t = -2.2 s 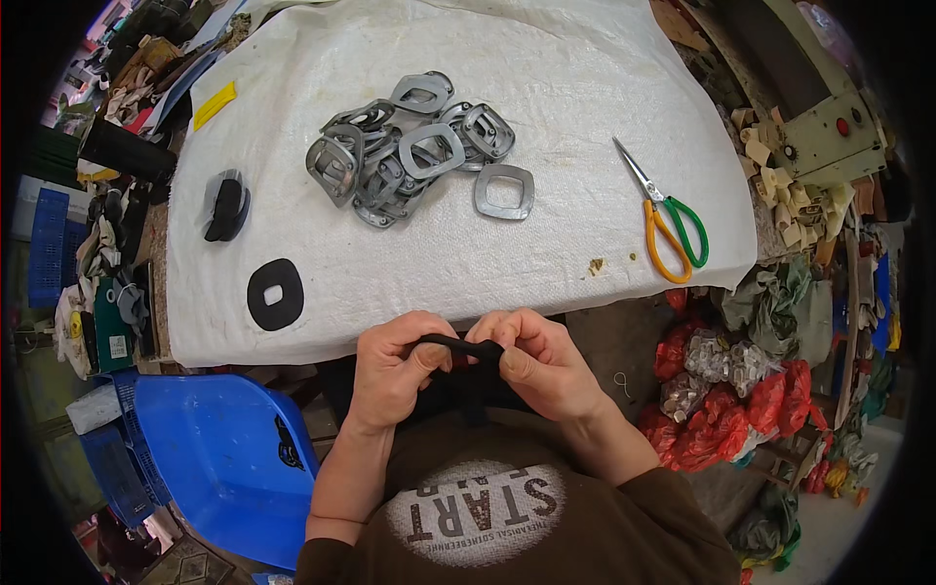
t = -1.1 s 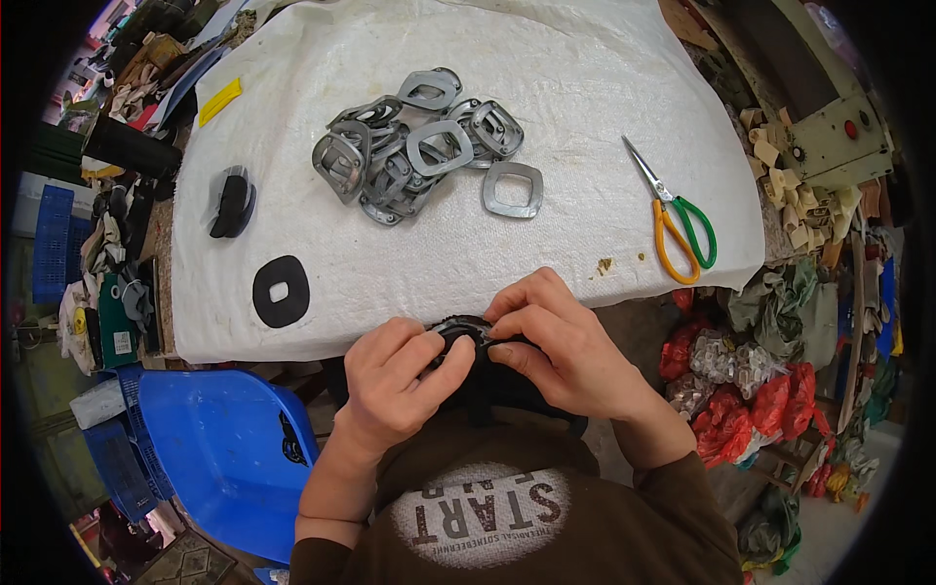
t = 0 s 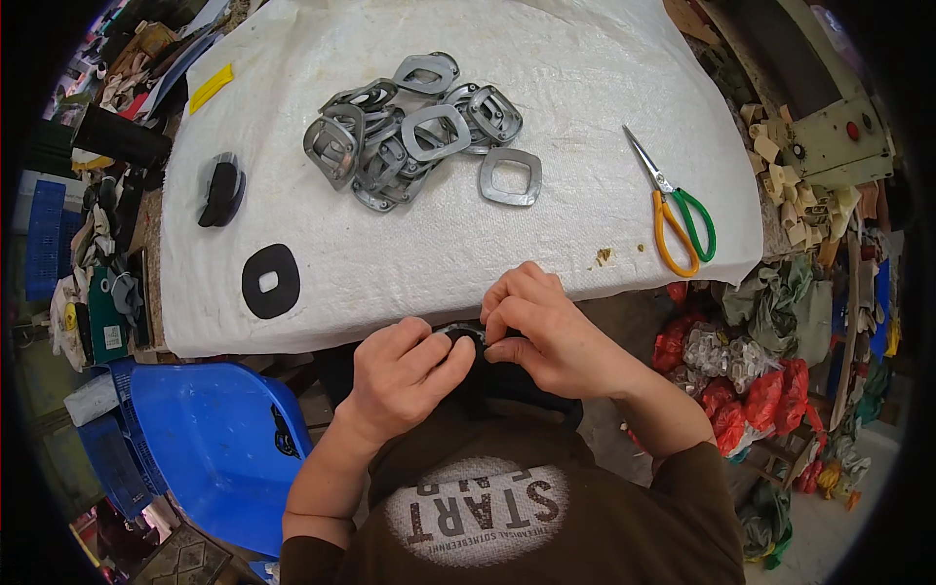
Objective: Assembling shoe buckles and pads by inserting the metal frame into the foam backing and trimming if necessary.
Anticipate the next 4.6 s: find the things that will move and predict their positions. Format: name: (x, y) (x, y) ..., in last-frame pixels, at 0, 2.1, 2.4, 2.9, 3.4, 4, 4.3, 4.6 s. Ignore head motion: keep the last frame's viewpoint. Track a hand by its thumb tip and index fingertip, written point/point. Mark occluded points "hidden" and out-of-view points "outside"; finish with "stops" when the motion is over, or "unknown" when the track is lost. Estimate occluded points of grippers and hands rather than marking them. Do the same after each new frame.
black fabric-covered buckle: (461, 341) (465, 351) (467, 354) (475, 359) (476, 360) (482, 356) (484, 346) (479, 342)
left hand: (448, 365)/(464, 344) (458, 353)/(469, 348) (465, 360)/(473, 347) (477, 363)/(471, 351) (480, 362)/(475, 348) (480, 358)/(477, 346) (482, 355)/(482, 338) (474, 352)/(474, 337)
right hand: (498, 354)/(503, 340) (510, 352)/(501, 355) (509, 343)/(504, 351) (509, 334)/(505, 344) (502, 354)/(504, 349) (516, 374)/(488, 338) (510, 356)/(492, 335) (507, 350)/(490, 327)

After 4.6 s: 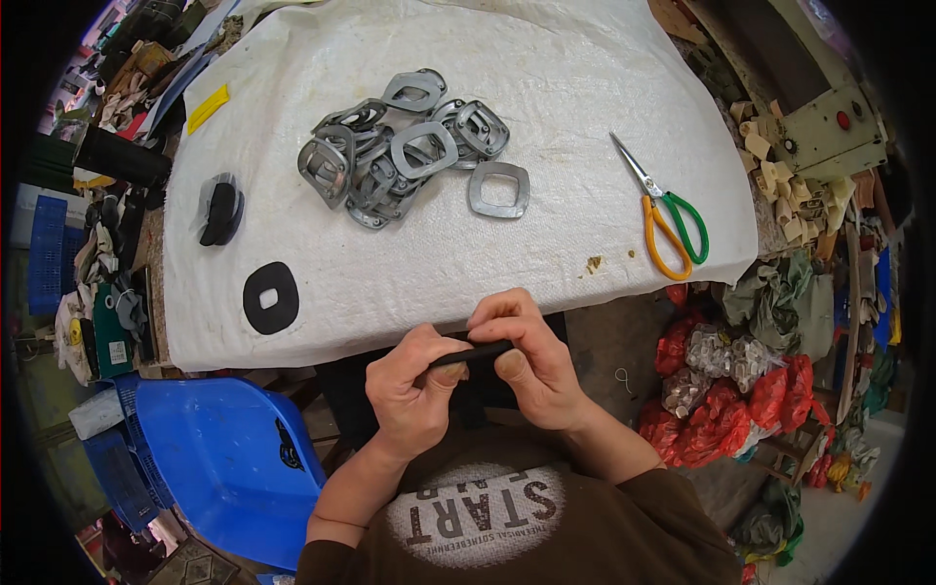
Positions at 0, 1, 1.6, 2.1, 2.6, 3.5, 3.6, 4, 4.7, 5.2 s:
black fabric-covered buckle: (471, 352) (481, 339) (473, 340) (468, 344) (489, 325) (458, 321) (463, 327) (466, 341) (488, 369) (486, 363)
left hand: (466, 363)/(467, 348) (482, 335)/(479, 320) (460, 339)/(456, 328) (461, 346)/(456, 338) (471, 385)/(461, 341) (454, 337)/(456, 317) (457, 340)/(461, 322) (429, 317)/(454, 338) (473, 336)/(477, 364) (468, 334)/(473, 358)
right hand: (497, 360)/(481, 337) (500, 338)/(513, 330) (487, 351)/(492, 326) (493, 351)/(485, 337) (506, 328)/(488, 297) (494, 333)/(484, 289) (499, 331)/(485, 296) (493, 326)/(481, 307) (487, 329)/(489, 347) (494, 323)/(491, 347)

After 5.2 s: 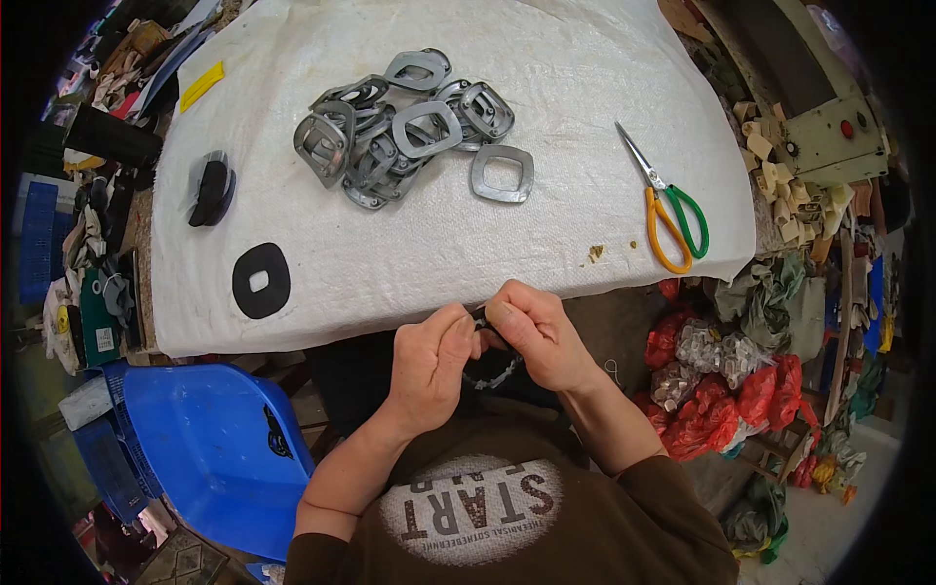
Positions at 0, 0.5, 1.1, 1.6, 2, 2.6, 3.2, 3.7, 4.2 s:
black fabric-covered buckle: (486, 351) (483, 321) (469, 310) (391, 321) (259, 376) (254, 403) (283, 427) hidden hidden
black foam pad: (260, 281) (260, 281) (260, 281) (260, 281) (260, 281) (260, 281) (324, 244) (420, 245) (432, 251)
left hand: (469, 321)/(472, 345) (456, 324)/(477, 323) (462, 326)/(465, 307) (380, 332)/(392, 328) (261, 386)/(265, 382) (254, 413)/(261, 409) (282, 446)/(288, 445) (273, 378)/(265, 363) (431, 315)/(435, 272)
right hand: (495, 310)/(491, 335) (508, 297)/(490, 294) (481, 323)/(485, 267) (470, 328)/(465, 306) outside (313, 314)/(287, 287) (372, 248)/(359, 240) (493, 266)/(475, 240) (513, 213)/(520, 159)

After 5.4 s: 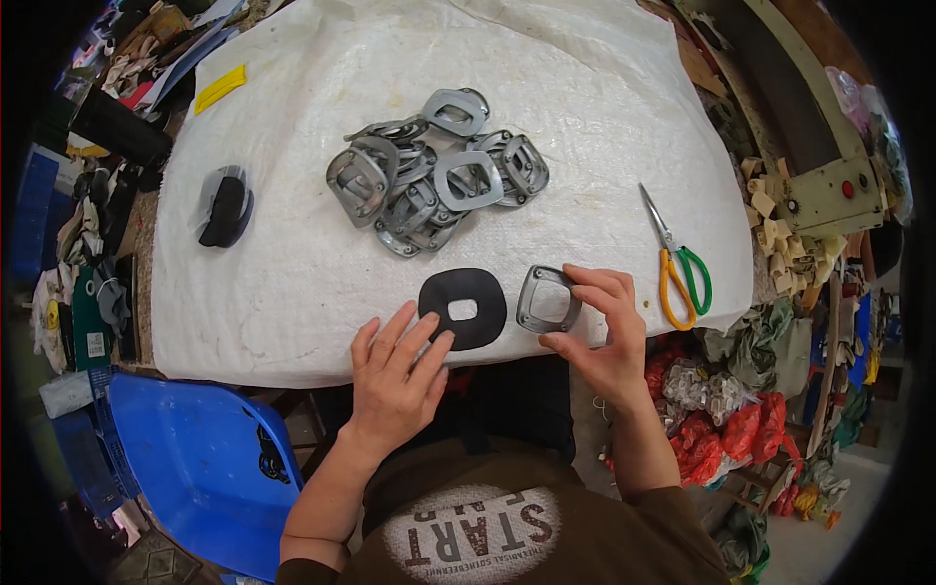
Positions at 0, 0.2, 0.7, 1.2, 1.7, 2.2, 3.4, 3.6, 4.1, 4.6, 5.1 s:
black foam pad: (462, 309) (458, 308) (443, 327) (467, 302) stops
silver metal buckle frame: (550, 300) (493, 308) (469, 308) (486, 306) (480, 303) (467, 303) stops
left hand: (432, 370)/(445, 338) (431, 368)/(443, 338) (428, 360)/(432, 334) (455, 358)/(454, 315) (418, 352)/(429, 329) (416, 350)/(427, 327) unknown
right hand: (546, 339)/(570, 290) (507, 345)/(521, 292) (486, 348)/(491, 294) (492, 351)/(506, 292) (497, 343)/(504, 289) (485, 342)/(489, 293) (487, 342)/(493, 297) (487, 342)/(492, 297) (487, 339)/(494, 298) (488, 338)/(495, 297) (487, 339)/(489, 290)

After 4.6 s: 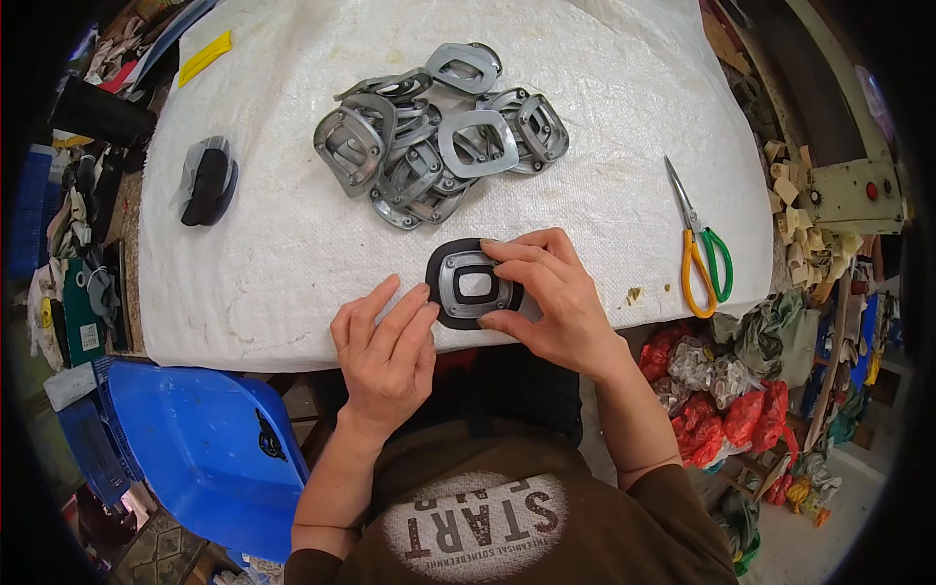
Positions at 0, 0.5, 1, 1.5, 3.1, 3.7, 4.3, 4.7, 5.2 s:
black foam pad: (474, 285) (473, 284) (473, 284) (472, 334) (474, 386) (480, 381) (471, 377) (470, 376) (479, 383)
silver metal buckle frame: (475, 285) (475, 284) (474, 285) (476, 339) (476, 390) (482, 385) (473, 381) (472, 380) (481, 388)
left hand: (420, 332)/(429, 308) (417, 334)/(441, 300) (418, 335)/(443, 300) (431, 340)/(446, 311) (454, 370)/(452, 377) (463, 364)/(459, 374) (457, 367)/(448, 377) (455, 365)/(449, 376) (466, 375)/(456, 386)
right hand: (496, 320)/(506, 276) (495, 321)/(499, 268) (493, 320)/(497, 265) (499, 375)/(518, 327) (551, 339)/(500, 312) (557, 324)/(486, 314) (488, 392)/(502, 323) (501, 401)/(510, 335) (495, 384)/(518, 319)

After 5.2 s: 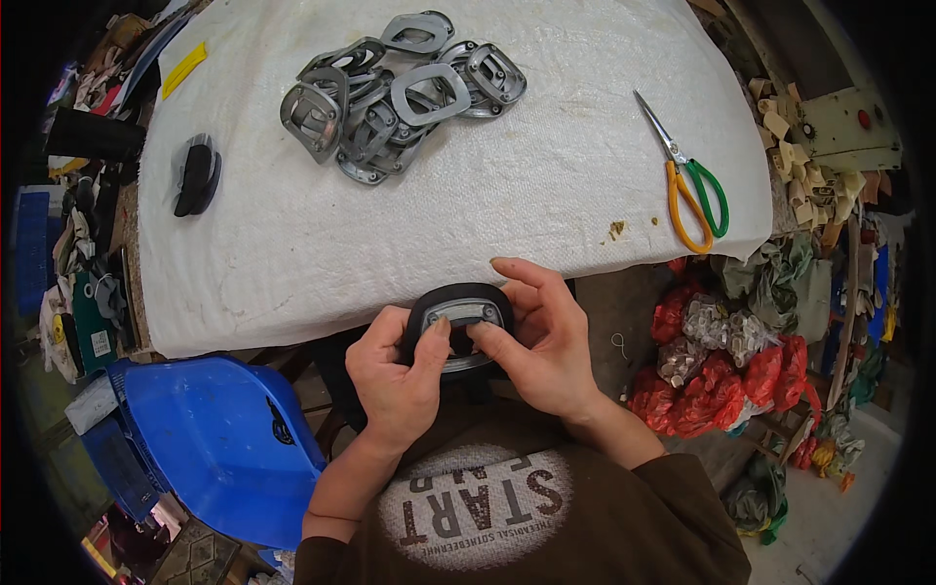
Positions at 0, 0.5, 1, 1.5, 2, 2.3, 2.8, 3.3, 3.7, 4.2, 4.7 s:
black foam pad: (458, 329) (468, 332) (468, 329) (481, 324) (483, 321) (485, 314) (463, 309) (443, 295) (450, 299) (453, 300) (435, 300)
silver metal buckle frame: (461, 335) (471, 339) (471, 335) (482, 327) (485, 326) (487, 318) (465, 314) (445, 299) (452, 304) (455, 304) (439, 304)
yellow and green handled scissors: (679, 158) (679, 158) (679, 158) (679, 158) (679, 158) (679, 158) (680, 158) (569, 349) (524, 367) (524, 364) (663, 178)
left hand: (442, 321)/(435, 334) (450, 321)/(446, 334) (450, 320)/(443, 330) (456, 317)/(474, 313) (452, 320)/(482, 326) (457, 317)/(467, 312) (434, 310)/(438, 301) (410, 293)/(423, 296) (418, 294)/(424, 304) (421, 295)/(429, 307) (397, 289)/(413, 297)
right hand: (476, 331)/(493, 261) (489, 322)/(502, 264) (491, 332)/(496, 260) (500, 327)/(515, 255) (501, 325)/(522, 256) (517, 323)/(533, 252) (704, 222)/(706, 175) (556, 392)/(569, 304) (521, 412)/(525, 342) (519, 414)/(526, 346) (648, 235)/(673, 191)

